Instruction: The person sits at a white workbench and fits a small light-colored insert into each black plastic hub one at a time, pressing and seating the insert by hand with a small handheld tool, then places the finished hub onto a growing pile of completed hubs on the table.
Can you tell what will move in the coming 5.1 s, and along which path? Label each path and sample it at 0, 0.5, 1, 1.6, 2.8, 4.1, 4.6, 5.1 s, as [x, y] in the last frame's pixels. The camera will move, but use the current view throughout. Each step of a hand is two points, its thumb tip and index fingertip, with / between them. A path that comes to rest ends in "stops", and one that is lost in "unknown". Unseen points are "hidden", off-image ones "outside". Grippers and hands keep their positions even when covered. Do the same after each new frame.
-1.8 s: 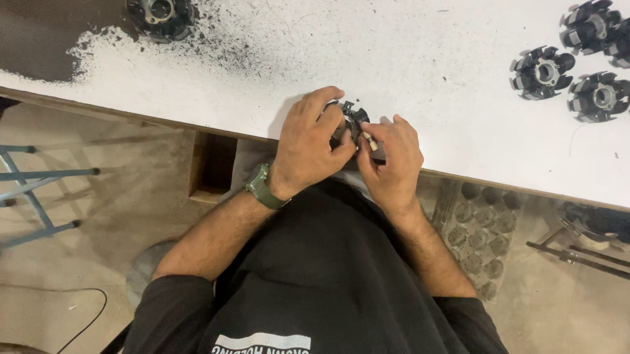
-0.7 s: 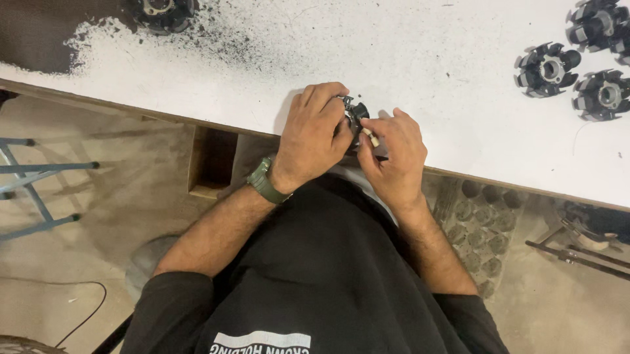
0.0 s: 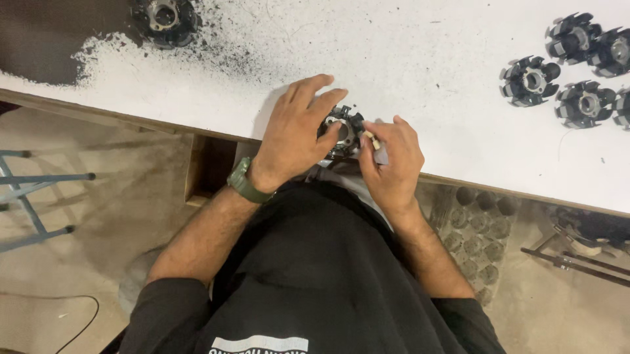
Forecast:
small blade tool with cream handle: [371, 139] [372, 135] [375, 131] [366, 141] [424, 119] [390, 136] [385, 145] [385, 143]
black hub with metal center: [341, 132] [340, 132] [343, 133] [345, 134] [493, 72] stops
black hub with metal center: [164, 18] [164, 18] [164, 18] [164, 18] [290, 82] [357, 130] stops
left hand: [335, 126]/[336, 99] [340, 121]/[344, 108] [345, 120]/[348, 110] [337, 132]/[339, 115] [268, 94]/[270, 20] [331, 146]/[329, 130] [361, 135]/[357, 123] [361, 140]/[359, 133]
right hand: [363, 136]/[366, 125] [364, 132]/[367, 121] [366, 128]/[368, 117] [358, 136]/[358, 125] [421, 124]/[429, 114] [380, 134]/[387, 121] [377, 142]/[384, 131] [376, 142]/[380, 129]

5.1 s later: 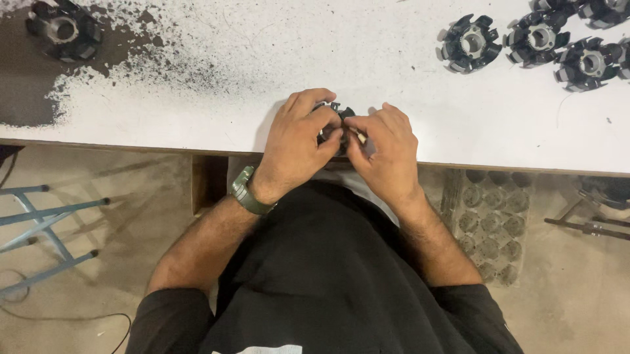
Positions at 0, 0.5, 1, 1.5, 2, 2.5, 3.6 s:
left hand: [336, 136]/[332, 129] [333, 131]/[327, 127] [321, 128]/[311, 113] [331, 128]/[328, 110] [326, 131]/[327, 126] [320, 129]/[322, 115] [322, 128]/[323, 114]

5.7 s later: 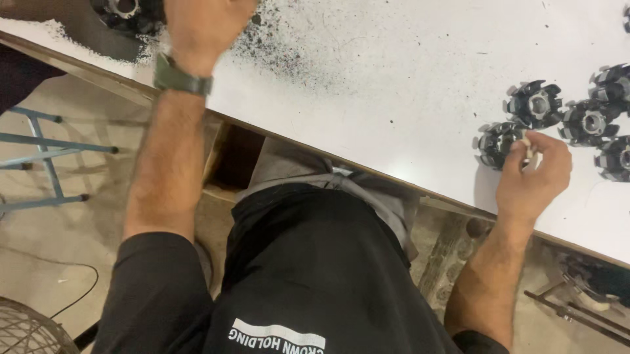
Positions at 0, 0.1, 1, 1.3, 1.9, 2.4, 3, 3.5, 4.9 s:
small blade tool with cream handle: [528, 148] [542, 145] [424, 158] [420, 155] [411, 164] [415, 162] [412, 163] [421, 160] [414, 163]
black hub with metal center: [500, 146] [516, 143] [577, 147] stops
black hub with metal center: hidden outside [413, 148] [418, 147] [410, 148] [405, 148] [402, 148] [402, 150] [397, 158]
right hand: [518, 153]/[524, 146] [535, 156]/[543, 147] [410, 152]/[420, 140] [410, 153]/[420, 143] [403, 159]/[411, 148] [408, 161]/[415, 149] [408, 160]/[411, 149] [412, 155]/[418, 146] [405, 155]/[414, 147]

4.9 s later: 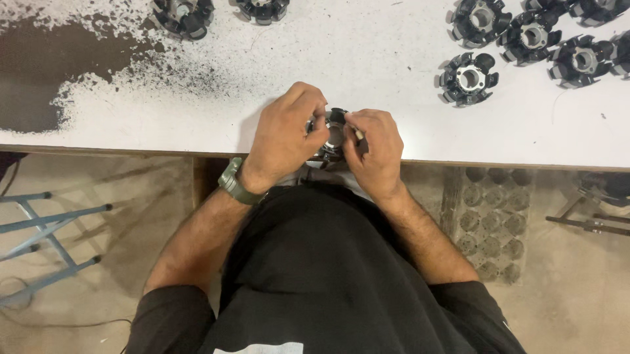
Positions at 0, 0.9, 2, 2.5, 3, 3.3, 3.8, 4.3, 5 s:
small blade tool with cream handle: [357, 133] [360, 134] [352, 140] [485, 76] [359, 126] [355, 122] [351, 130] stops
black hub with metal center: [328, 136] [333, 137] [338, 136] [462, 82] [476, 73] stops
black hub with metal center: [261, 5] [261, 5] [261, 5] outside [325, 120] stops
left hand: [320, 121]/[319, 112] [331, 121]/[330, 112] [324, 139]/[321, 120] [293, 2]/outside [331, 142]/[323, 95] [326, 112]/[313, 112] [329, 121]/[325, 112] [327, 128]/[324, 119] [324, 121]/[320, 113]
right hand: [348, 128]/[349, 117] [351, 129]/[354, 119] [346, 135]/[344, 127] [480, 79]/[488, 70] [354, 126]/[358, 115] [348, 121]/[351, 108] [346, 131]/[348, 117] [344, 127]/[343, 114] [343, 128]/[340, 116]

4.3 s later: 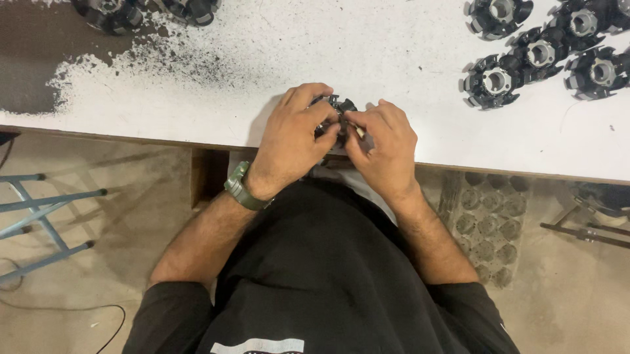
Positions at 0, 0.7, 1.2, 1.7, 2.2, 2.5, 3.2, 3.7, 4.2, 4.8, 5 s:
small blade tool with cream handle: [358, 130] [356, 131] [360, 126] [359, 128] [352, 132] [353, 131] [366, 134] [473, 91] [355, 123] [358, 127] [351, 137]
black hub with metal center: [334, 121] [333, 121] [328, 123] [333, 125] [332, 126] [332, 126] [347, 130] [448, 92] stops
black hub with metal center: [189, 6] [189, 6] [189, 6] [189, 6] [189, 6] [189, 6] [189, 6] [216, 25] [320, 127] stops
left hand: [334, 129]/[331, 119] [331, 120]/[328, 112] [327, 112]/[325, 100] [331, 115]/[330, 107] [325, 115]/[324, 104] [325, 116]/[324, 108] [327, 128]/[326, 115] [233, 54]/outside [330, 146]/[317, 110] [322, 125]/[312, 113] [327, 127]/[322, 117]
right hand: [351, 128]/[351, 115] [350, 129]/[348, 117] [354, 124]/[356, 113] [350, 123]/[351, 112] [346, 128]/[345, 116] [347, 127]/[346, 116] [361, 128]/[359, 118] [470, 92]/[478, 83] [349, 124]/[354, 112] [348, 125]/[353, 112] [345, 134]/[348, 121]

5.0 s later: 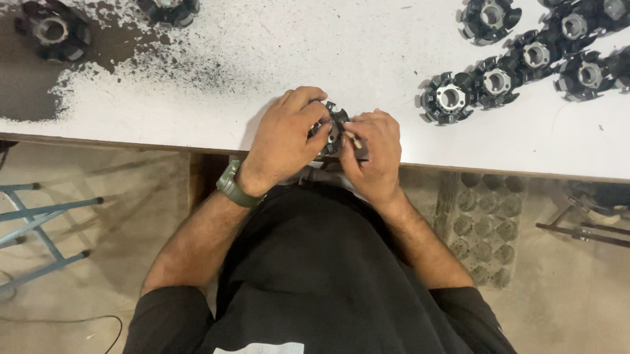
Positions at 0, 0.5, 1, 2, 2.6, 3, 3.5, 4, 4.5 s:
small blade tool with cream handle: [352, 139] [348, 141] [350, 139] [357, 137] [356, 131] [350, 140] [349, 144] [478, 10] [414, 39]
black hub with metal center: [326, 129] [325, 129] [326, 128] [322, 130] [327, 135] [326, 138] [331, 135] [461, 23] outside
black hub with metal center: [168, 7] [168, 7] [168, 7] [168, 7] [168, 7] [168, 7] [168, 7] [168, 7] outside
left hand: [328, 130]/[324, 120] [322, 129]/[321, 122] [327, 136]/[322, 130] [320, 124]/[315, 103] [326, 123]/[325, 115] [317, 128]/[318, 115] [320, 134]/[319, 118] [259, 124]/[256, 117] [214, 37]/outside
right hand: [346, 136]/[350, 123] [342, 140]/[343, 126] [342, 137]/[344, 125] [347, 134]/[349, 123] [348, 129]/[348, 118] [343, 137]/[340, 126] [339, 133]/[336, 124] [478, 14]/outside [421, 43]/[423, 32]

